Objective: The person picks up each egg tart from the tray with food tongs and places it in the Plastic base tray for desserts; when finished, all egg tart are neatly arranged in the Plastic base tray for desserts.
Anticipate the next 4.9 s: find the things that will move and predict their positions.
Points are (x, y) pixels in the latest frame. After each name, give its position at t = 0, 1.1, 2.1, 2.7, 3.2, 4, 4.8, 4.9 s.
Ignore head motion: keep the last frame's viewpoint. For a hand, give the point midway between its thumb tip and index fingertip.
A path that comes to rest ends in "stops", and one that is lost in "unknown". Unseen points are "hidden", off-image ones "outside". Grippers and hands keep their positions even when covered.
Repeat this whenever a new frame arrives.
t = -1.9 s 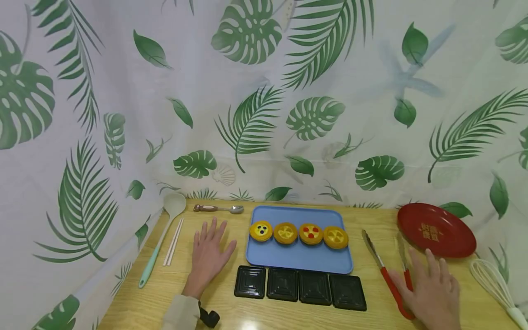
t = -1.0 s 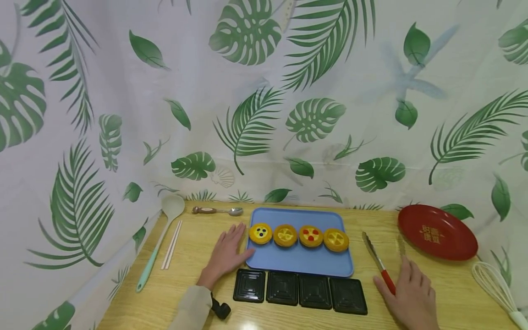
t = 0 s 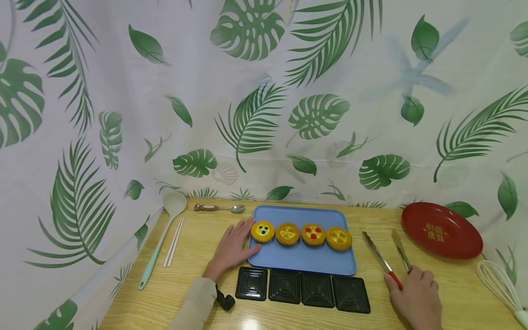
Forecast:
metal tongs with red handles: (398, 269) (371, 266) (366, 262) (366, 261) (365, 260) (368, 261) (353, 262) (348, 263)
egg tart with yellow fruit pieces: (338, 238) (338, 238) (338, 238) (338, 238) (339, 239) (340, 238) (325, 241) (320, 242)
right hand: (396, 267) (372, 258) (366, 255) (365, 254) (364, 254) (366, 254) (353, 256) (351, 258)

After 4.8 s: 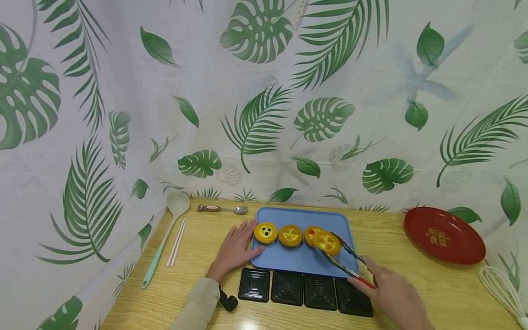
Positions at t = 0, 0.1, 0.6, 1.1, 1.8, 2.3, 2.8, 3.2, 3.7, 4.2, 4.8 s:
metal tongs with red handles: (356, 265) (351, 266) (332, 275) (312, 285) (287, 294) (286, 295) (287, 294) (297, 288) (320, 272) (341, 261) (349, 256)
egg tart with yellow fruit pieces: (328, 243) (323, 245) (301, 255) (279, 268) (253, 281) stops
right hand: (356, 259) (354, 260) (334, 269) (314, 277) (291, 286) (291, 286) (291, 285) (299, 279) (322, 263) (340, 253) (348, 248)

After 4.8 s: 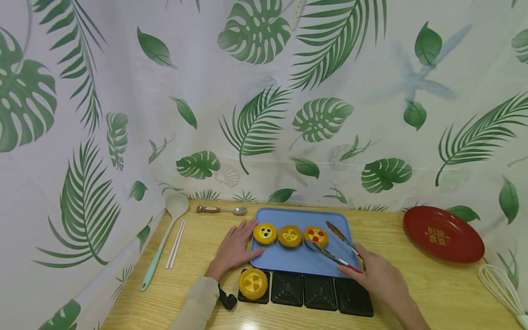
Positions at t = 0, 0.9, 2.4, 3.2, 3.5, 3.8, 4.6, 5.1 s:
metal tongs with red handles: (348, 256) (345, 256) (344, 256) (344, 257) (344, 256) (345, 257) (342, 265) (331, 288)
egg tart with red berries: (316, 237) (316, 237) (316, 237) (316, 237) (316, 237) (316, 237) (311, 245) (294, 270)
right hand: (348, 248) (344, 248) (343, 249) (344, 249) (343, 249) (344, 249) (341, 259) (330, 280)

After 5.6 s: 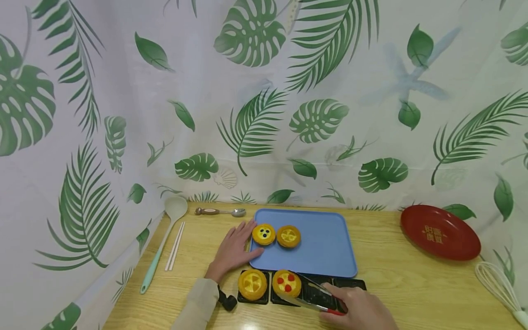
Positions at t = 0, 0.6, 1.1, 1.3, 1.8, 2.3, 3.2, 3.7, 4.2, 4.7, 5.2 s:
metal tongs with red handles: (323, 300) (325, 292) (332, 267) (331, 263) (326, 258) (324, 257) (321, 255) (321, 254) (318, 252) stops
right hand: (322, 291) (325, 282) (333, 261) (332, 256) (326, 251) (324, 249) (321, 247) stops

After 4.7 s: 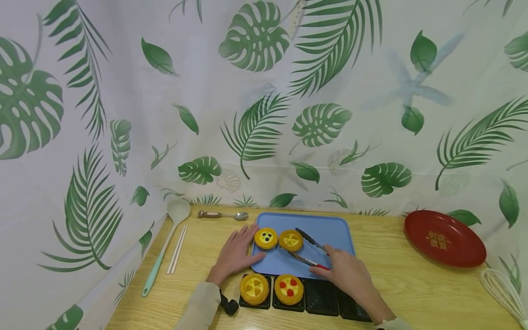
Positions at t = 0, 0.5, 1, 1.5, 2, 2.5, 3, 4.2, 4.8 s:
metal tongs with red handles: (319, 257) (319, 257) (321, 257) (323, 259) (333, 262) (348, 279) (367, 305) (364, 311) (343, 275)
egg tart with pale green fruit pieces: (290, 241) (290, 241) (291, 241) (292, 241) (300, 245) (311, 258) (325, 279) (322, 294) (322, 294)
right hand: (321, 252) (320, 251) (320, 251) (322, 251) (331, 256) (345, 274) (362, 294) (358, 299) (342, 273)

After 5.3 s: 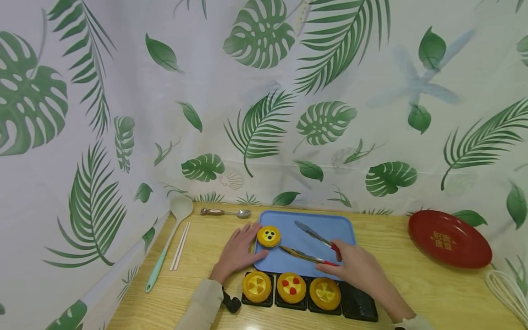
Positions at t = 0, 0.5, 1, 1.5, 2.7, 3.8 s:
metal tongs with red handles: (326, 253) (317, 248) (308, 243) (304, 242) (300, 243) (304, 240)
right hand: (328, 256) (319, 249) (313, 244) (308, 244) (305, 244) (310, 243)

